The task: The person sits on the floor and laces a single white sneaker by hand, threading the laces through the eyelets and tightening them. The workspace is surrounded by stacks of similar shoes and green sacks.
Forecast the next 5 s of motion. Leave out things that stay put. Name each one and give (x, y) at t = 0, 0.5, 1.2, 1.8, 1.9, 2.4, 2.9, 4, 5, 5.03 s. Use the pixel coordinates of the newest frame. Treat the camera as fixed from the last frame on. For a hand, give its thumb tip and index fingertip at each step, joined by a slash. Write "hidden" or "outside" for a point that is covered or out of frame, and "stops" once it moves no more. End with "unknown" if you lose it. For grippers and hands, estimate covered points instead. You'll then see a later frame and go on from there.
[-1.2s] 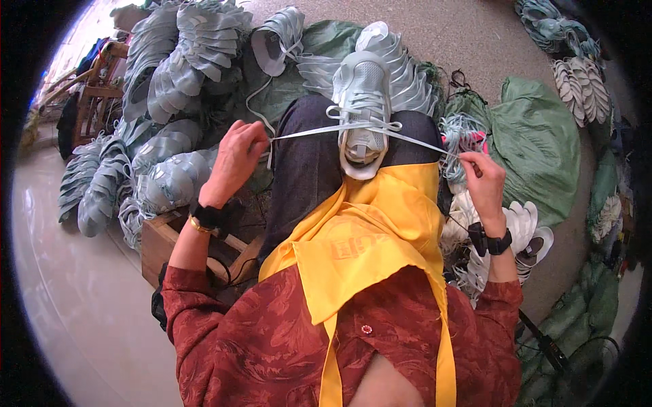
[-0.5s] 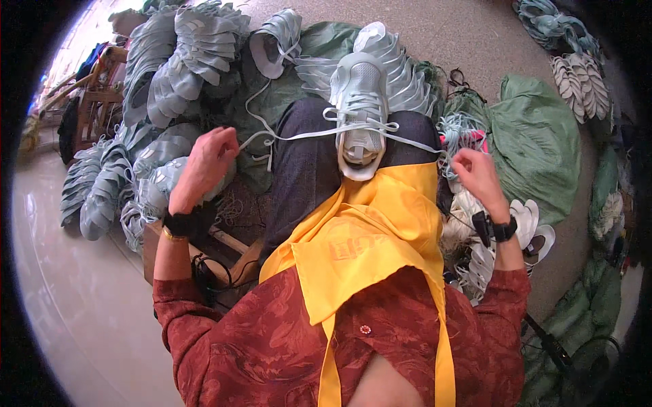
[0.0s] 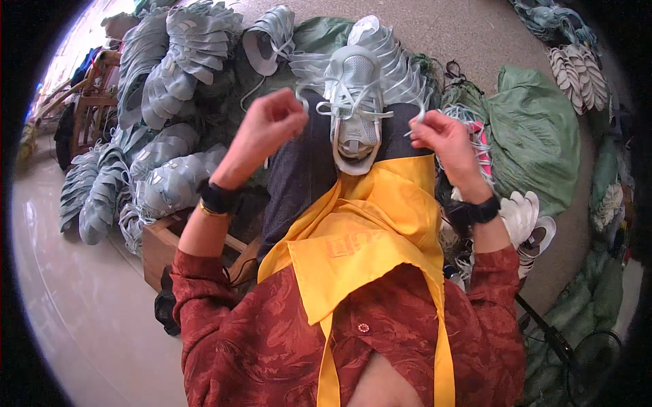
left hand: (305, 114)/(300, 119) (321, 129)/(315, 130) (324, 121)/(320, 122) (322, 119)/(322, 119) (323, 119)/(322, 120) (329, 121)/(327, 120) (331, 122)/(330, 117) (331, 126)/(322, 121) (335, 118)/(319, 114) (334, 117)/(319, 114)
right hand: (416, 122)/(413, 120) (390, 125)/(392, 123) (387, 127)/(389, 116) (400, 131)/(402, 119) (401, 131)/(404, 120) (382, 131)/(387, 122) (387, 131)/(384, 126) (352, 139)/(354, 131) (398, 129)/(399, 118) (395, 126)/(397, 112)

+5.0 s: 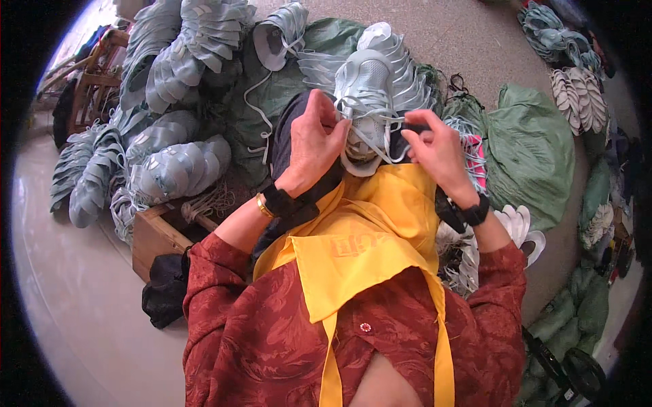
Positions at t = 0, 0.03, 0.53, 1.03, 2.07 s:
white sneaker: (365, 112) (365, 111) (365, 113) (364, 113) (347, 98)
white shoelace: (367, 119) (367, 119) (366, 120) (364, 121) (320, 89)
left hand: (345, 119)/(331, 113) (345, 118)/(330, 113) (340, 115)/(331, 114) (330, 120)/(322, 116) (335, 154)/(326, 134)

